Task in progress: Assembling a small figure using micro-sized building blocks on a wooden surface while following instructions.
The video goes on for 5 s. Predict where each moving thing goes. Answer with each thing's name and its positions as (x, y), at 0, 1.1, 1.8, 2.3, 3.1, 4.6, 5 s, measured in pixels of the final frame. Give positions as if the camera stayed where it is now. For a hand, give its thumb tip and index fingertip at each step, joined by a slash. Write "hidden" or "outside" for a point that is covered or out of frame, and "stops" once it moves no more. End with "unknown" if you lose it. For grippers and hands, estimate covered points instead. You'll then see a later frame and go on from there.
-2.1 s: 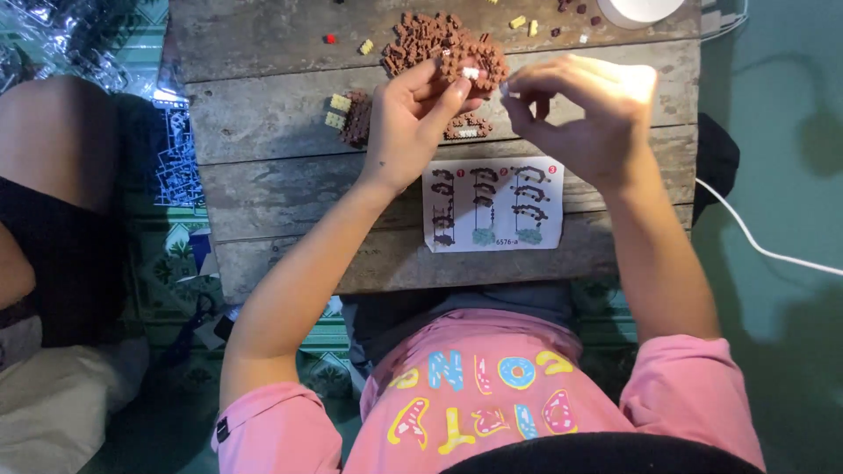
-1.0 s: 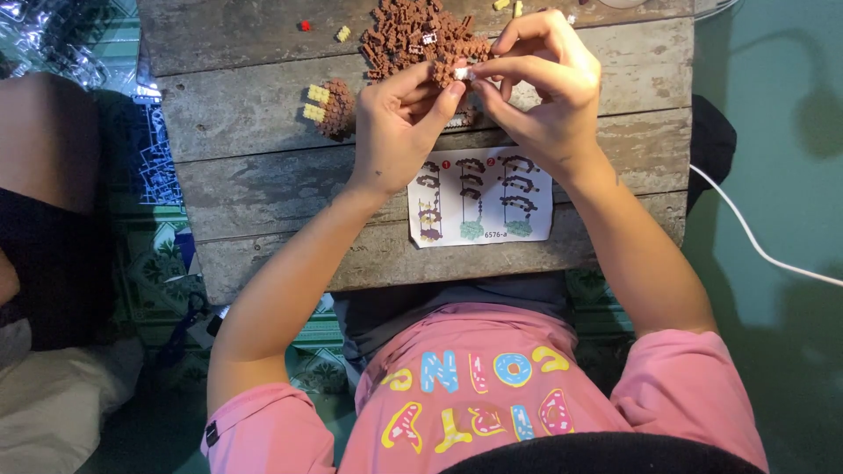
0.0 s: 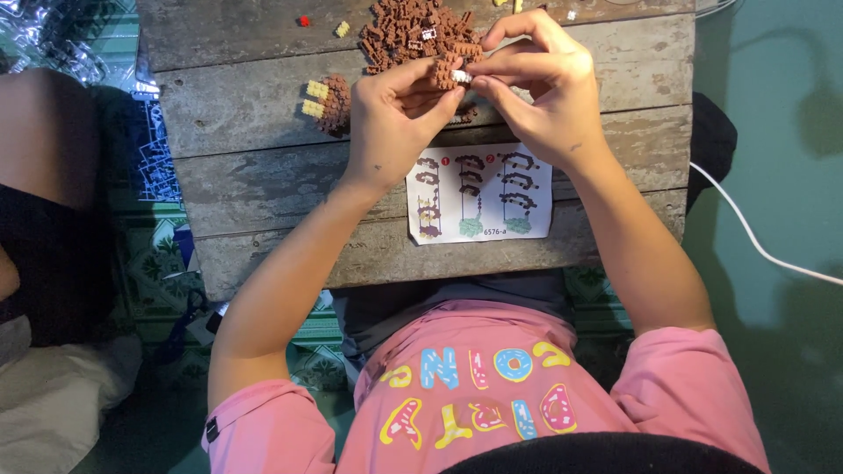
brown and white block section: (450, 72) (449, 69) (410, 46) (414, 36) (445, 60) (454, 72) (454, 54)
brown and white block section: (464, 115) (464, 115) (446, 110) (454, 96) (472, 73) (475, 74) (476, 59)
left hand: (464, 93)/(463, 79) (462, 94)/(462, 69) (432, 56)/(418, 25) (417, 45)/(409, 6) (442, 71)/(453, 32) (458, 81)/(459, 65) (449, 74)/(452, 42)
right hand: (472, 74)/(467, 69) (467, 73)/(468, 66) (463, 128)/(466, 107) (474, 96)/(478, 91) (472, 66)/(473, 57) (463, 72)/(476, 67) (460, 85)/(470, 34)

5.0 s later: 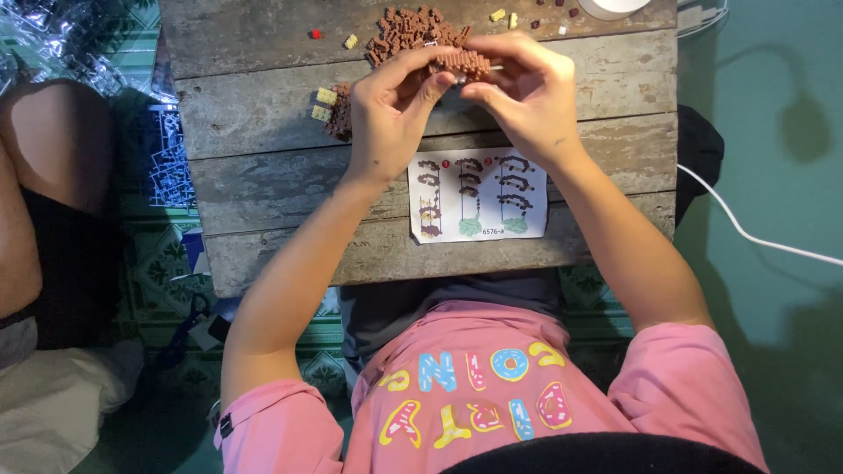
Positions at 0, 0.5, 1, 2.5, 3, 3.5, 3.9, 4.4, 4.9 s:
brown block figure with yellow feet: (335, 109) (335, 109) (335, 109) (335, 109) (335, 109) (342, 118) (393, 76) (438, 75) (444, 80)
brown and white block section: (454, 62) (453, 70) (455, 70) (459, 73) (459, 77) (450, 73) (447, 84) (447, 95) (449, 94)
left hand: (450, 80)/(453, 52) (457, 85)/(455, 56) (459, 87)/(458, 54) (451, 91)/(457, 53) (331, 87)/(326, 45) (346, 111)/(330, 91) (395, 76)/(408, 52) (426, 94)/(444, 53) (443, 96)/(447, 59)
right hand: (460, 91)/(469, 44) (461, 82)/(466, 60) (467, 81)/(473, 54) (468, 82)/(472, 62) (459, 84)/(465, 73) (450, 92)/(468, 80) (445, 101)/(465, 80) (444, 106)/(464, 94) (444, 104)/(461, 94)

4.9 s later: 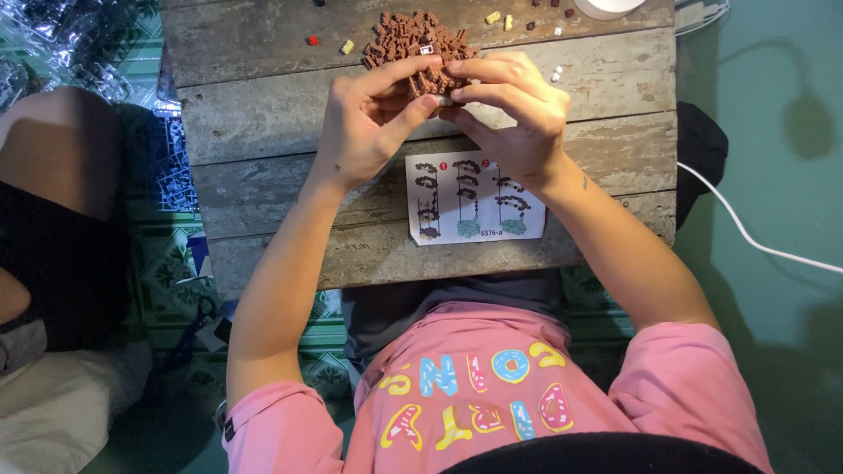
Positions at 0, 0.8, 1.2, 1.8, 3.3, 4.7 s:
brown block figure with yellow feet: (432, 86) (447, 94) (447, 95) (447, 95) (443, 75) (450, 82)
left hand: (436, 100)/(441, 63) (447, 111)/(448, 73) (448, 108)/(451, 71) (446, 106)/(447, 73) (442, 99)/(434, 48) (421, 75)/(433, 63)
right hand: (438, 107)/(454, 97) (454, 107)/(454, 74) (455, 105)/(457, 74) (449, 110)/(456, 73) (457, 88)/(461, 58) (476, 65)/(455, 54)

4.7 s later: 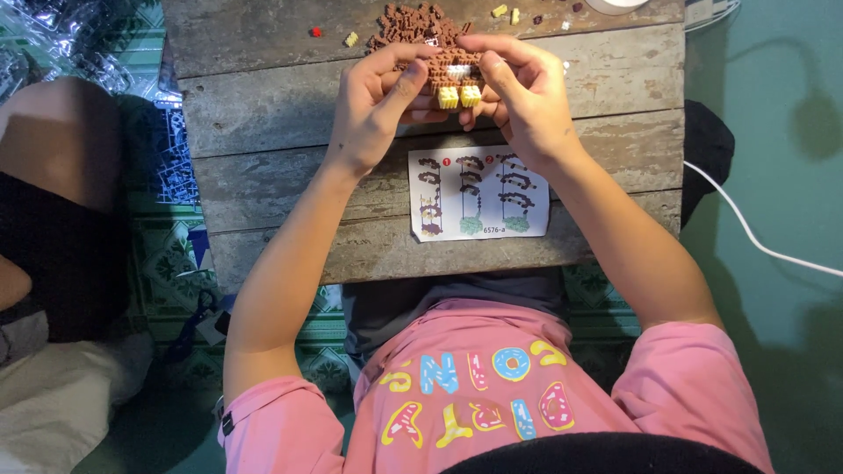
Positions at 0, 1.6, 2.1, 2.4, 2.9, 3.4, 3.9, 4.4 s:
brown block figure with yellow feet: (456, 76) (346, 130) (320, 141) stops
tiny white block: hidden (559, 76) (559, 76) (559, 76) (527, 90) (498, 103) (470, 115) (470, 116)
tiny white block: (566, 63) (566, 63) (566, 63) (566, 63) (544, 74) (527, 81) (476, 115) (475, 117)
left hand: (426, 69)/(439, 56) (329, 116)/(333, 115) (406, 162)/(412, 155) (455, 183)/(459, 169) (530, 92)/(540, 89) (482, 111)/(483, 115) (469, 127)/(465, 126) (468, 126)/(466, 127)

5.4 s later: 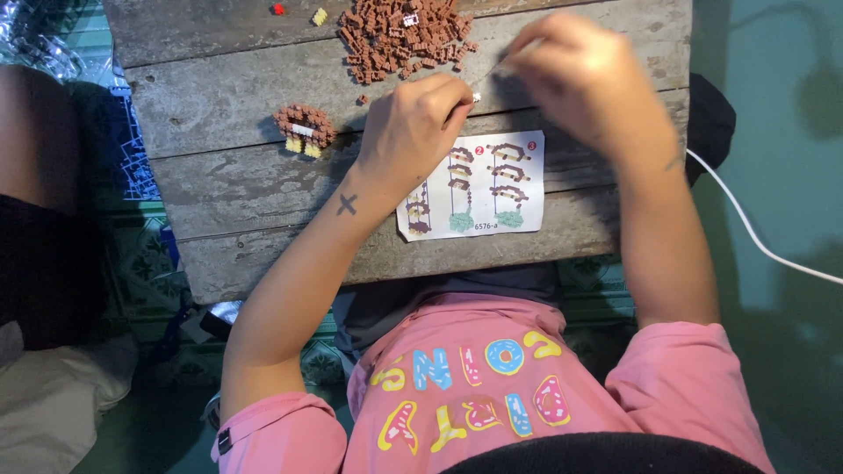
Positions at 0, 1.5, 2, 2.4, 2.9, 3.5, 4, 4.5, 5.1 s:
brown block figure with yellow feet: (304, 129) (304, 129) (304, 129) (304, 129) (304, 129) (304, 129) (324, 142) (462, 194) (438, 200)
tiny white block: (476, 96) (475, 94) (476, 95) (477, 95) (476, 94) (472, 98) (534, 56) hidden hidden
left hand: (468, 104)/(464, 105) (468, 103)/(469, 100) (468, 103)/(468, 100) (468, 103)/(469, 101) (467, 103)/(468, 101) (458, 99)/(460, 91) (344, 147)/(330, 109) (471, 206)/(447, 178) (407, 70)/(415, 84)
right hand: (518, 68)/(510, 70) (493, 94)/(494, 100) (486, 93)/(492, 98) (487, 94)/(493, 97) (488, 90)/(492, 98) (496, 94)/(491, 96) (533, 62)/(541, 51) (477, 58)/(473, 46) (457, 39)/(473, 36)

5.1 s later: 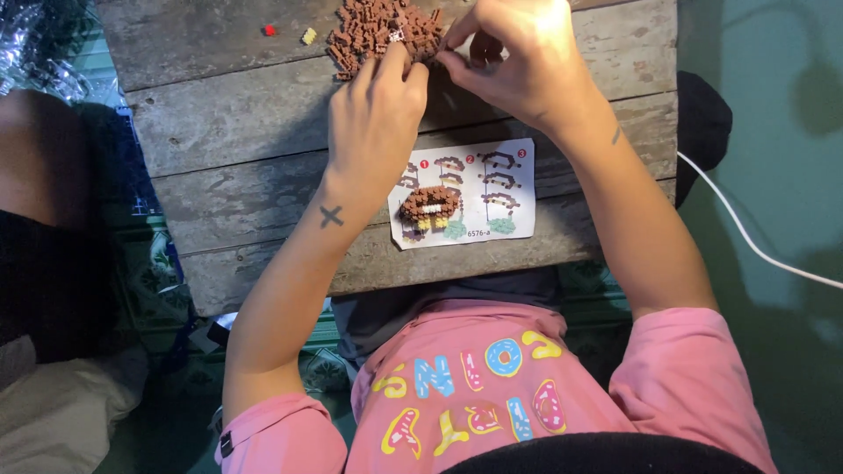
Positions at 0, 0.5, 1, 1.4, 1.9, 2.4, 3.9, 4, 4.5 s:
left hand: (397, 80)/(405, 93) (426, 73)/(431, 61) (439, 80)/(433, 52) (438, 79)/(432, 57) (437, 80)/(430, 60) (437, 74)/(428, 54) (437, 80)/(430, 63) (436, 79)/(430, 63) (435, 72)/(430, 52)
right hand: (443, 49)/(457, 46) (450, 61)/(455, 44) (446, 66)/(449, 46) (442, 67)/(444, 51) (438, 69)/(441, 55) (441, 66)/(443, 52) (436, 67)/(445, 64) (438, 66)/(445, 64) (440, 56)/(443, 51)

